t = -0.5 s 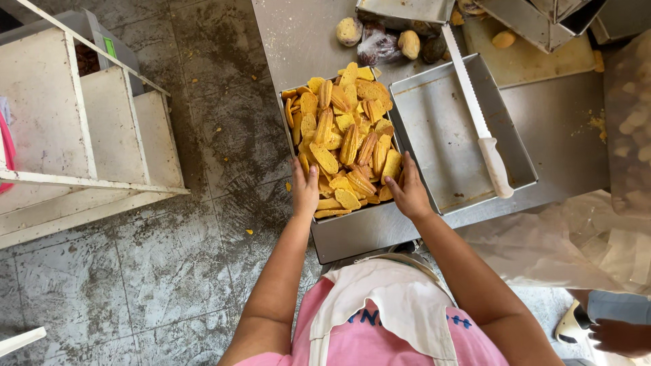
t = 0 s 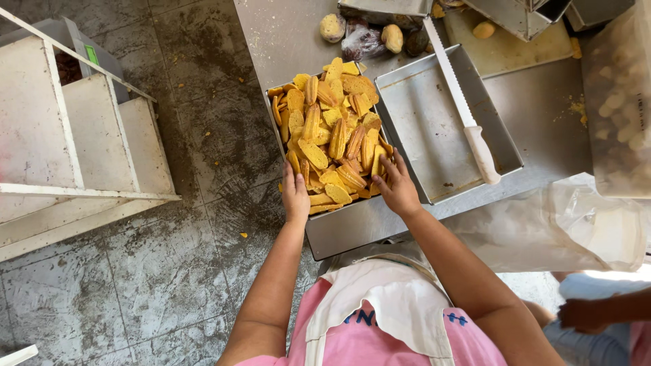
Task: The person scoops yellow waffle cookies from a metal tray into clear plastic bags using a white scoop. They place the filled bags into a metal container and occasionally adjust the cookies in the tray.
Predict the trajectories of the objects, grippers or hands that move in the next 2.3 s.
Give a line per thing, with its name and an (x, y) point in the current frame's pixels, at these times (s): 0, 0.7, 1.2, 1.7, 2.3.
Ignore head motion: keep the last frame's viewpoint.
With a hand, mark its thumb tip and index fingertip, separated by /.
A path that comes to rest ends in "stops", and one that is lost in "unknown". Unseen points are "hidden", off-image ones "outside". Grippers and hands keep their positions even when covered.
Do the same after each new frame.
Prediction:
metal tray of yellow waffle cookies: (330, 140) (330, 140) (330, 140) (331, 145) (324, 164)
left hand: (299, 174)/(288, 160) (284, 178)/(279, 170) (281, 176)/(283, 180) (275, 177)/(276, 175) (270, 195)/(280, 184)
right hand: (374, 178)/(382, 156) (371, 193)/(390, 158) (365, 184)/(394, 146) (390, 143)/(384, 146) (374, 153)/(375, 161)

